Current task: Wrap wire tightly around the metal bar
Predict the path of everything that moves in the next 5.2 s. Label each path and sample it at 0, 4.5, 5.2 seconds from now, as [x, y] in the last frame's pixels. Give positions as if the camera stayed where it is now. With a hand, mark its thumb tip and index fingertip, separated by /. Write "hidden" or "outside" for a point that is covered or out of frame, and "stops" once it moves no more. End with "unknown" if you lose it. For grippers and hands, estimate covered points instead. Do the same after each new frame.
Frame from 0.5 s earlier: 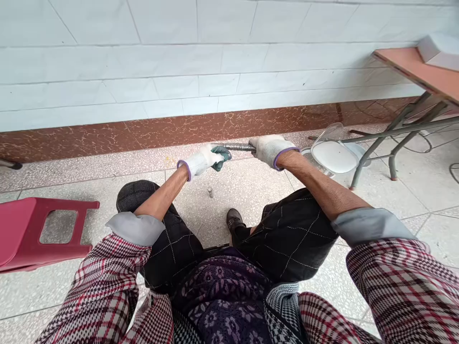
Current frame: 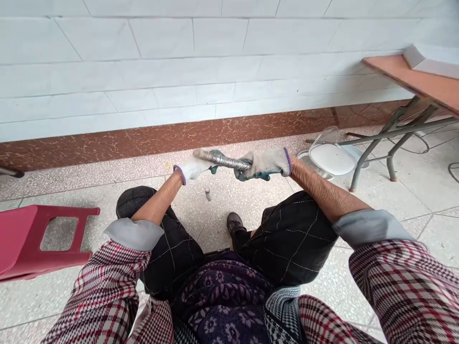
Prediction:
wire-wrapped metal bar: [227, 161] [230, 176] [230, 157]
small wire spool stick: [208, 195] [203, 199] [199, 192]

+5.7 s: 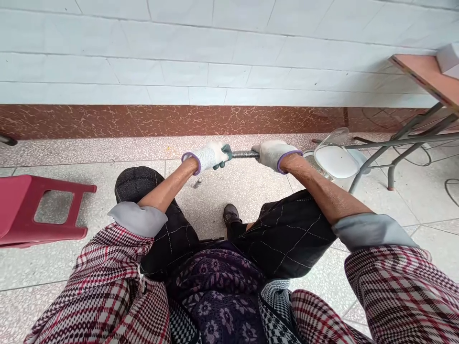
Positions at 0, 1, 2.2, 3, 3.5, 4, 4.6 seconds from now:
wire-wrapped metal bar: [242, 154] [234, 139] [243, 154] [245, 152] [236, 161] [243, 139] [235, 172]
small wire spool stick: [198, 183] [205, 186] [194, 186] [207, 188] [205, 186] [203, 184] hidden
left hand: [230, 160]/[231, 158] [232, 140]/[232, 139] [232, 159]/[231, 158] [238, 158]/[237, 156] unknown
right hand: [258, 158]/[256, 158] [240, 163]/[237, 156] [245, 163]/[250, 160] unknown

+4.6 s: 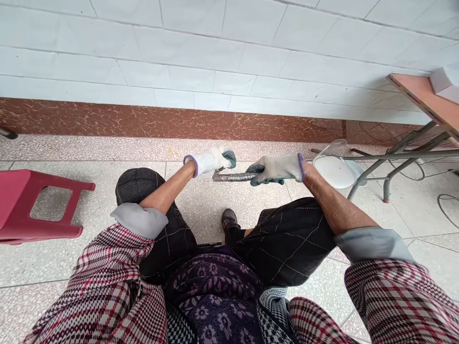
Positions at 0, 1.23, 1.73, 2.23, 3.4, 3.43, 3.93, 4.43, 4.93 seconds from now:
wire-wrapped metal bar: [237, 177] [247, 147] [237, 159] [248, 155] [238, 128] [238, 128] [251, 121] [244, 165] [247, 145]
small wire spool stick: hidden [199, 186] [225, 181] [195, 183] [207, 191] [209, 192] [219, 172] [190, 189] [199, 190]
left hand: [233, 168]/[233, 166] [236, 157]/[237, 156] [232, 154]/[236, 153] [233, 161]/[235, 161] [240, 129]/[243, 131] [240, 129]/[243, 130] [239, 136]/[243, 138] [233, 155]/[236, 152] [231, 157]/[231, 153]
right hand: [246, 175]/[248, 173] [254, 161]/[254, 158] [248, 175]/[246, 171] [255, 157]/[254, 154] [248, 141]/[249, 129] [249, 140]/[250, 129] [253, 139]/[256, 138] [253, 179]/[251, 176] [251, 159]/[254, 156]

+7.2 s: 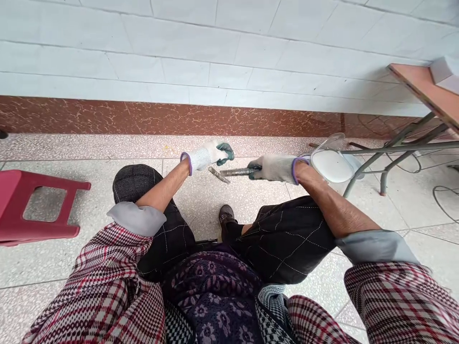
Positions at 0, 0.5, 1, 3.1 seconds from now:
wire-wrapped metal bar: [244, 142] [245, 132] [243, 155] [244, 155]
small wire spool stick: [219, 175] [191, 190] [216, 179] hidden
left hand: [227, 158]/[230, 158] [230, 152]/[237, 152] [231, 160]/[234, 158] [236, 155]/[234, 155]

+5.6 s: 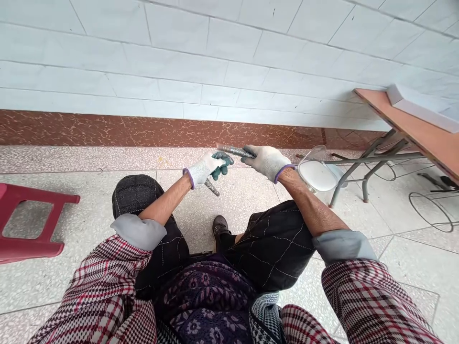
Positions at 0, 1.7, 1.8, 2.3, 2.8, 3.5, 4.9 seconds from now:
wire-wrapped metal bar: [237, 152] [233, 174] [233, 164] [230, 161] [234, 164] [233, 151] [232, 150]
small wire spool stick: [212, 187] [189, 196] [204, 194] [203, 194] [198, 200] [198, 197] [203, 196]
left hand: [227, 164]/[230, 164] [228, 162]/[227, 160] [229, 159]/[228, 157] [224, 162]/[225, 163] [224, 162]/[224, 162] [235, 163]/[237, 158] [233, 152]/[233, 152]
right hand: [242, 160]/[242, 157] [235, 169]/[234, 165] [236, 168]/[237, 165] [238, 173]/[234, 171] [240, 171]/[240, 167] [242, 162]/[242, 169] [237, 163]/[237, 158]

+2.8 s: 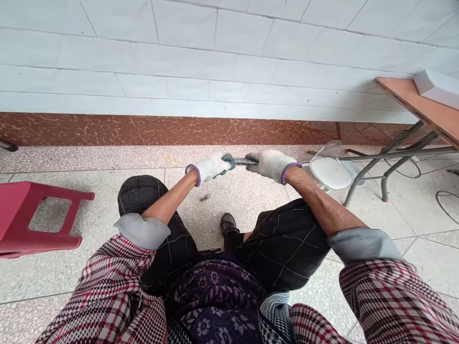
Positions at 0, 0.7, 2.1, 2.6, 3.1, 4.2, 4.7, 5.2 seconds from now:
wire-wrapped metal bar: [242, 161] [242, 148] [240, 147] [249, 139] [235, 185] [253, 135] [253, 145] [280, 118]
small wire spool stick: [205, 198] [205, 195] [211, 194] [217, 196] [198, 197] [215, 199] [210, 196] [238, 188]
left hand: [231, 159]/[232, 159] [243, 161]/[245, 155] [241, 150]/[241, 149] [237, 150]/[241, 151] [236, 157]/[238, 156] [240, 161]/[247, 162] [237, 164]/[240, 162] [212, 125]/[222, 124]
right hand: [248, 168]/[247, 165] [251, 160]/[251, 167] [245, 161]/[245, 155] [250, 152]/[248, 155] [257, 190]/[253, 184] [256, 152]/[258, 151] [263, 163]/[255, 160] [283, 137]/[272, 137]

